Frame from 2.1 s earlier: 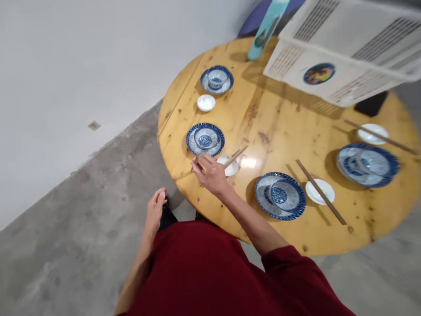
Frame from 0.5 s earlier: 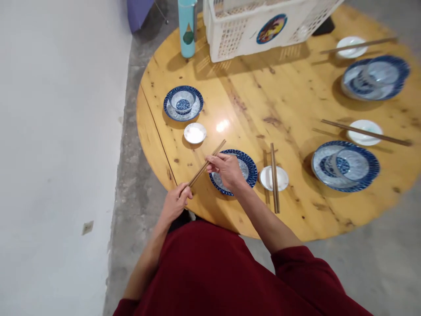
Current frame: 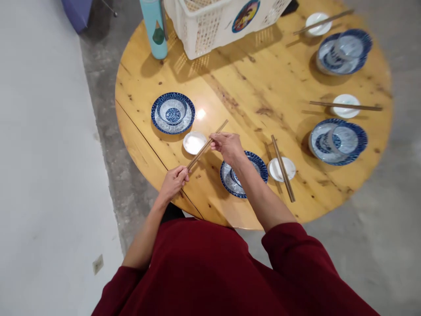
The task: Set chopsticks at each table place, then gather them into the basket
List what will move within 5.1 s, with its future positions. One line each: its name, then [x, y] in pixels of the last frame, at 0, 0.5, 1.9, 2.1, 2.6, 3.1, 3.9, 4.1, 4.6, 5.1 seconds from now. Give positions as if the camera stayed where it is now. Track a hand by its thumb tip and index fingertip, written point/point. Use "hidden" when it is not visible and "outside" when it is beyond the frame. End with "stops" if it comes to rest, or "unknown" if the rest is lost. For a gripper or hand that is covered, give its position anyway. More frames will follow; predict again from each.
wooden chopsticks: [206, 147] [198, 138] [194, 140] [197, 138] [198, 136] [198, 135] [193, 140] stops
left hand: [189, 170]/[189, 179] [182, 158]/[182, 164] [173, 152]/[174, 160] [180, 156]/[178, 158] [186, 158]/[182, 159] [186, 157]/[183, 160] [169, 161]/[168, 159] [169, 164]/[170, 162] [167, 176]/[168, 176] [187, 211]/[187, 210]
right hand: [208, 134]/[212, 138] [205, 126]/[208, 131] [219, 137]/[218, 137] [218, 154]/[217, 153] [215, 161]/[214, 160] [217, 165]/[215, 164] [193, 196]/[189, 198] [168, 210]/[160, 214] unknown

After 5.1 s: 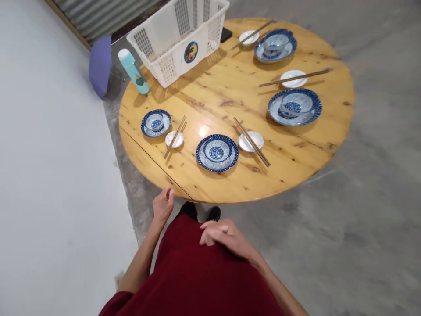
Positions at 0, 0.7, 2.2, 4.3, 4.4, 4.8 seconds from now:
wooden chopsticks: [175, 137] [175, 133] [245, 136] outside outside [369, 53]
left hand: [171, 191]/[174, 193] [172, 151]/[165, 147] [250, 159]/[249, 165] unknown
right hand: [209, 228]/[217, 249] [239, 214]/[236, 218] [224, 229]/[217, 237] outside/[420, 63] outside [387, 28]/[363, 46]

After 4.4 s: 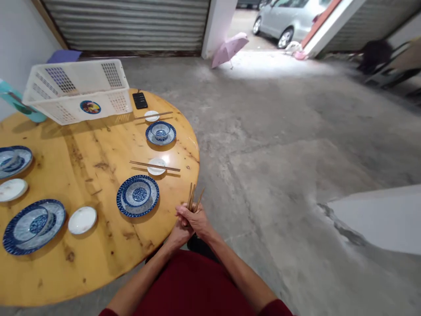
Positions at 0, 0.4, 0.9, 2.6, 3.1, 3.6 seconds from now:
wooden chopsticks: [193, 202] [174, 187] [158, 182] [204, 99] [191, 110] [169, 116]
left hand: [203, 220]/[195, 214] [193, 194]/[196, 199] [170, 176]/[174, 179] [208, 115]/[208, 119] unknown
right hand: [176, 204]/[177, 216] [189, 173]/[187, 175] [172, 175]/[175, 176] [197, 94]/[198, 101] [183, 114]/[188, 118] [172, 104]/[167, 108]

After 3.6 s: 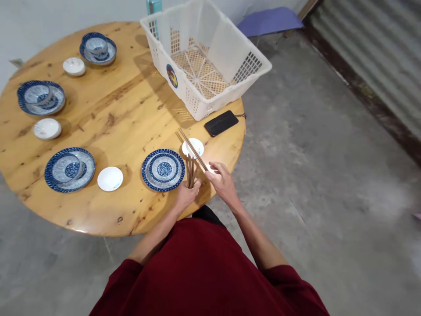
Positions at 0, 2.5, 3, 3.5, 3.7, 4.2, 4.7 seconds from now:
wooden chopsticks: [191, 171] [275, 116] [272, 117] [244, 130] [251, 128] [242, 126] hidden
left hand: [204, 181]/[202, 187] [234, 157]/[228, 165] [231, 164]/[220, 172] [221, 172]/[217, 169] [222, 166]/[214, 150] [257, 119]/[255, 93] [256, 108]/[248, 113]
right hand: [207, 173]/[207, 165] [225, 133]/[223, 145] [224, 132]/[223, 145] [211, 144]/[211, 153] [211, 147]/[213, 153] [215, 149]/[218, 150] unknown

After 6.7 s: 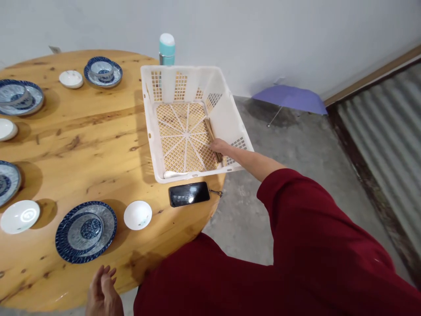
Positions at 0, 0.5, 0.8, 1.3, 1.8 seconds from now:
single wooden chopstick: hidden hidden [199, 142] [199, 142] [181, 133]
left hand: [107, 273]/[106, 267] [106, 275]/[108, 267] [108, 274]/[110, 267] [110, 269]/[113, 264] [112, 267]/[114, 263]

